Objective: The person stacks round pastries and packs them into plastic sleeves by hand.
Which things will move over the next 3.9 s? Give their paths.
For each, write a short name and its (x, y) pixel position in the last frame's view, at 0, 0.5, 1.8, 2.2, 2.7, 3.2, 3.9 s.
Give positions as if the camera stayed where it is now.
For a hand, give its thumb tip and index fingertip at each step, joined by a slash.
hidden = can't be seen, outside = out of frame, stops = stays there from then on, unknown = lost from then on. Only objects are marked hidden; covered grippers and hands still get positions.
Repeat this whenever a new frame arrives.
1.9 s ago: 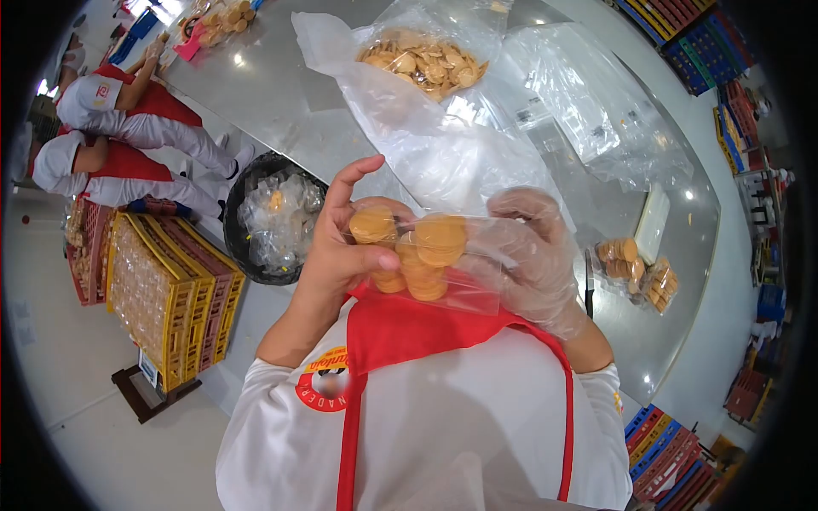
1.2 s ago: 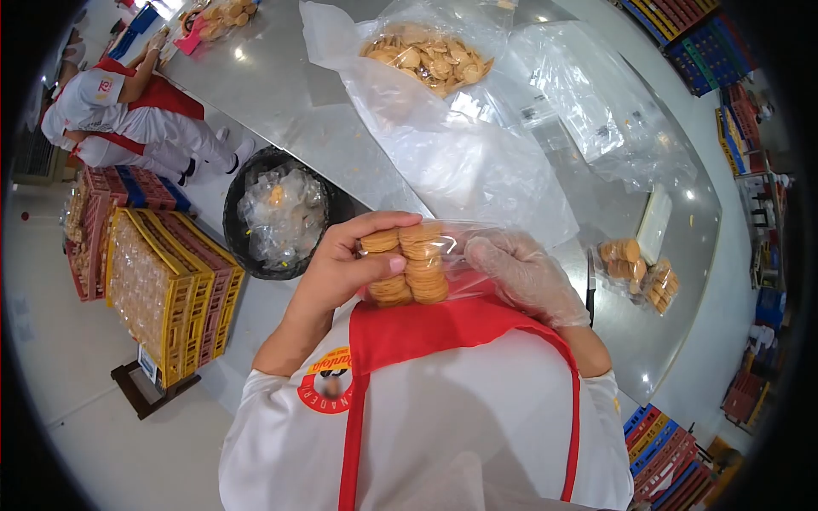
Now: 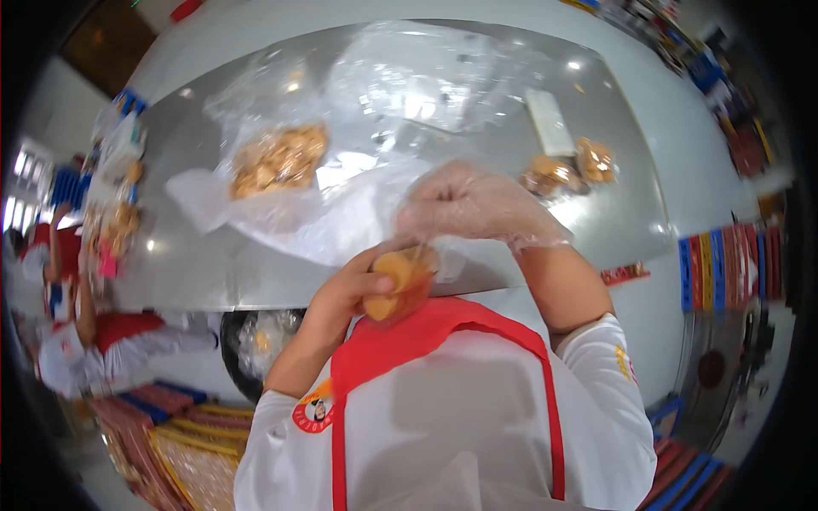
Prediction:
clear sleeve of stacked round pastries: (399, 281) (497, 287) (595, 123) (587, 123) stops
clear pastry pack with orange sticker: (596, 160) (596, 160) (596, 160) (596, 160) (599, 128) (398, 236) (321, 273)
left hand: (393, 276)/(425, 255) (502, 302)/(523, 264) (600, 141)/(603, 105) (627, 164)/(622, 123) (639, 152)/(619, 92) (445, 229)/(383, 196) (299, 289)/(310, 230)
right hand: (406, 225)/(423, 233) (549, 284)/(542, 284) (639, 195)/(637, 196) (638, 193)/(636, 195) (635, 194)/(633, 195) (604, 202)/(605, 195) (589, 204)/(593, 195)

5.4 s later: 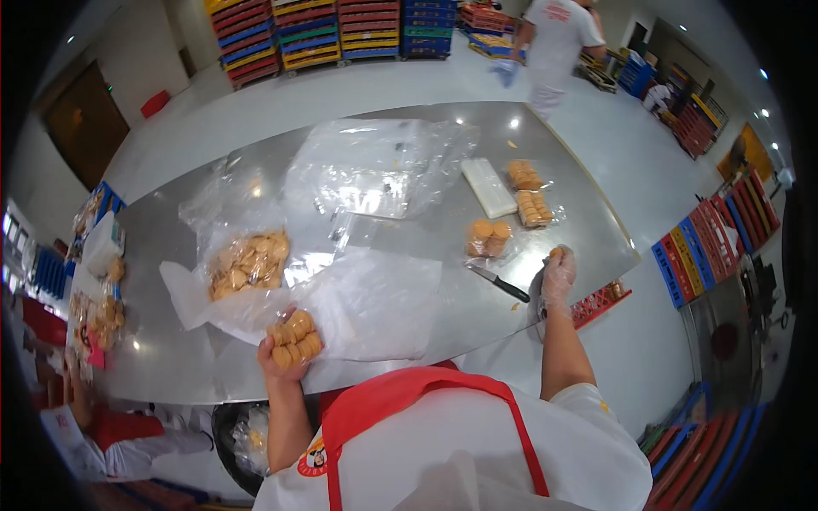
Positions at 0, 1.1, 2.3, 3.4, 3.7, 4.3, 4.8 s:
clear pastry pack with orange sticker: (294, 340) (287, 346) (367, 315) (378, 302) (386, 308) (369, 346) (311, 370)
black-handled knife: (500, 282) (500, 282) (404, 287) (417, 289) (416, 289) (377, 298) (374, 302)
single round pastry: (557, 253) (381, 283) stops
left hand: (265, 339)/(293, 306) (250, 345)/(294, 305) (378, 343)/(334, 279) (373, 334)/(326, 280) (362, 343)/(331, 285) (337, 334)/(326, 292) (296, 338)/(291, 337)
right hand: (558, 252)/(557, 247) (417, 283)/(410, 271) (393, 308)/(388, 304) (409, 305)/(393, 296) (417, 305)/(387, 309) (387, 325)/(367, 342) (502, 23)/outside

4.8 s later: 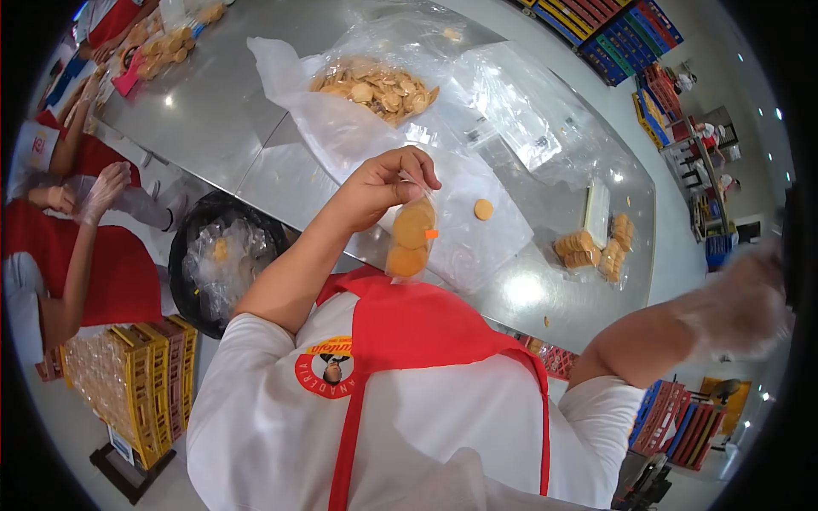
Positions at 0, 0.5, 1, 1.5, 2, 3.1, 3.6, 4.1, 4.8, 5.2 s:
clear pastry pack with orange sticker: (410, 239) (423, 237) (426, 233) (439, 205) (433, 193) (446, 198) (440, 195) (438, 188) (452, 200) (454, 201)
black-handled knife: (491, 221) (483, 221) (475, 222) (493, 213) (432, 210) (433, 192) (422, 190) (416, 186) (423, 189) (429, 197)
left hand: (417, 196)/(415, 190) (419, 199)/(416, 194) (406, 214)/(402, 201) (423, 202)/(419, 192) (410, 178)/(411, 179) (421, 185)/(419, 185) (412, 180)/(412, 181) (411, 181)/(409, 180) (420, 193)/(418, 193) (426, 188)/(424, 187)

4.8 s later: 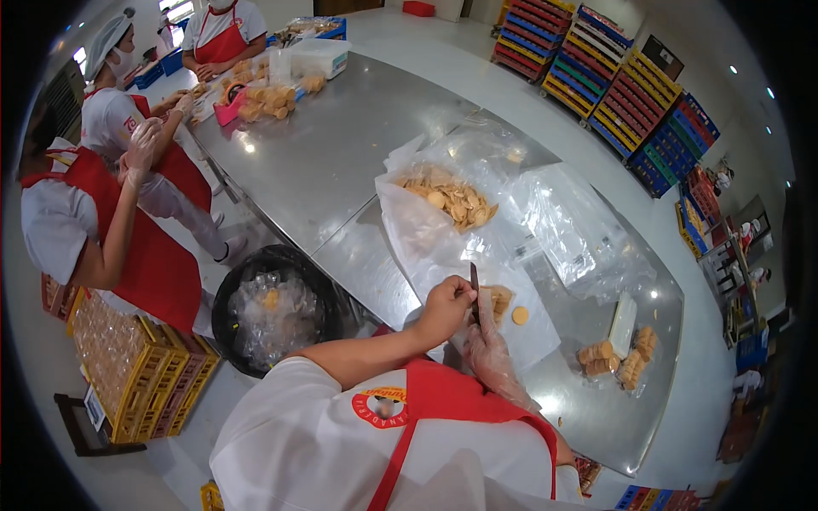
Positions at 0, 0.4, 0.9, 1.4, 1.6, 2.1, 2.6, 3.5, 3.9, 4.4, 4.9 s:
clear pastry pack with orange sticker: (495, 303) (496, 304) (498, 292) (507, 313) (509, 310) (500, 298) (505, 311) (511, 309) (505, 297) (510, 309) (509, 301)
black-handled knife: (474, 290) (477, 297) (484, 297) (484, 293) (492, 284) (489, 305) (484, 311) (499, 299) (496, 303) (492, 304) (486, 308)
left hand: (471, 293)/(469, 293) (476, 290)/(475, 289) (479, 290)/(479, 286) (485, 300)/(484, 296) (488, 303)/(490, 284) (478, 281)/(479, 276) (483, 289)/(486, 285) (492, 302)/(492, 287) (490, 279)/(492, 272) (494, 283)/(498, 280) (492, 278)/(495, 274)
right hand: (472, 331)/(480, 294) (476, 336)/(485, 299) (481, 342)/(488, 305) (482, 337)/(483, 308) (484, 339)/(488, 337) (487, 339)/(493, 303) (483, 339)/(489, 304) (501, 322)/(505, 303) (492, 333)/(500, 304) (488, 326)/(499, 296) (486, 329)/(489, 302)

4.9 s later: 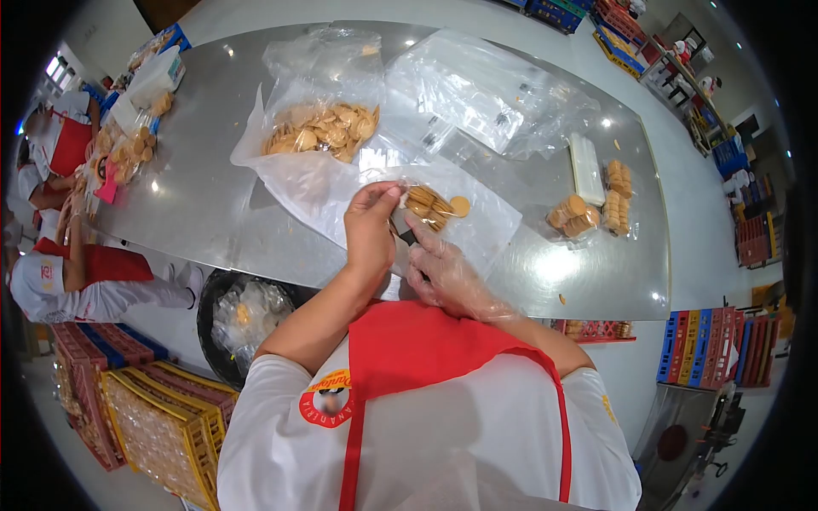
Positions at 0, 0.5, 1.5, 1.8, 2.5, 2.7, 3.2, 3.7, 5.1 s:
clear pastry pack with orange sticker: (428, 207) (422, 206) (423, 209) (428, 210) (434, 221) (438, 220) (436, 213) (441, 218) (413, 244)
black-handled knife: (403, 229) (409, 213) (414, 201) (414, 204) (418, 230) (418, 233) (417, 234) (413, 236) (496, 214)
left hand: (394, 192)/(396, 186) (397, 211)/(387, 195) (392, 197)/(396, 191) (396, 199)/(399, 196) (407, 207)/(409, 204) (411, 206)/(414, 202) (407, 197)/(411, 192) (415, 197)/(417, 195) (407, 205)/(409, 204)
right hand: (412, 253)/(406, 219) (423, 241)/(415, 211) (409, 241)/(404, 207) (413, 245)/(406, 212) (424, 268)/(416, 232) (424, 252)/(413, 221) (431, 249)/(421, 220) (425, 249)/(413, 224) (495, 229)/(504, 200)

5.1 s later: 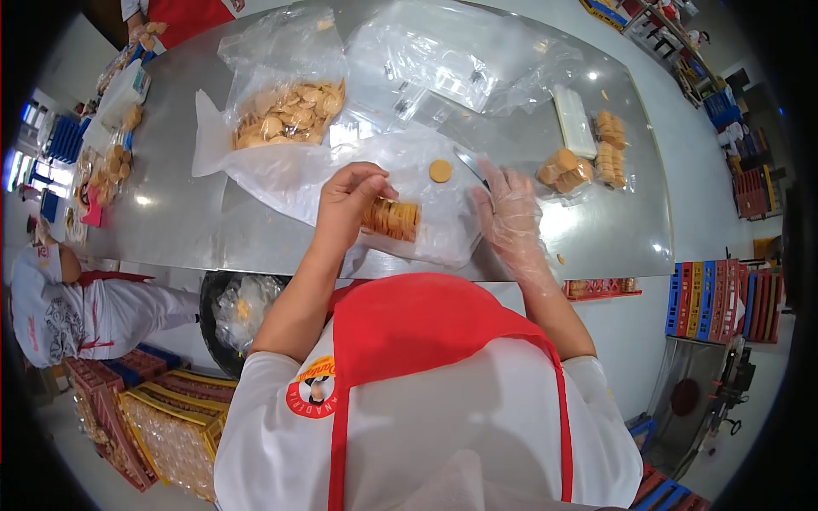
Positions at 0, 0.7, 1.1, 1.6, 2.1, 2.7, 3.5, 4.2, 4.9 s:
clear pastry pack with orange sticker: (390, 218) (394, 250) (387, 325) (374, 400) (273, 440) (221, 367) (505, 220) (485, 204) (500, 192)
left hand: (378, 179)/(381, 176) (406, 234)/(396, 221) (411, 304)/(411, 276) (371, 380)/(360, 379) (237, 445)/(253, 434) (203, 353)/(211, 351) (402, 321)/(398, 315) (398, 339)/(382, 328) (440, 298)/(416, 276)
right hand: (478, 193)/(484, 160) (414, 223)/(414, 218) (443, 273)/(438, 271) (466, 215)/(461, 216) (266, 351)/(268, 341) (219, 373)/(205, 329) (524, 207)/(520, 207) (501, 194)/(493, 194) (523, 184)/(518, 179)

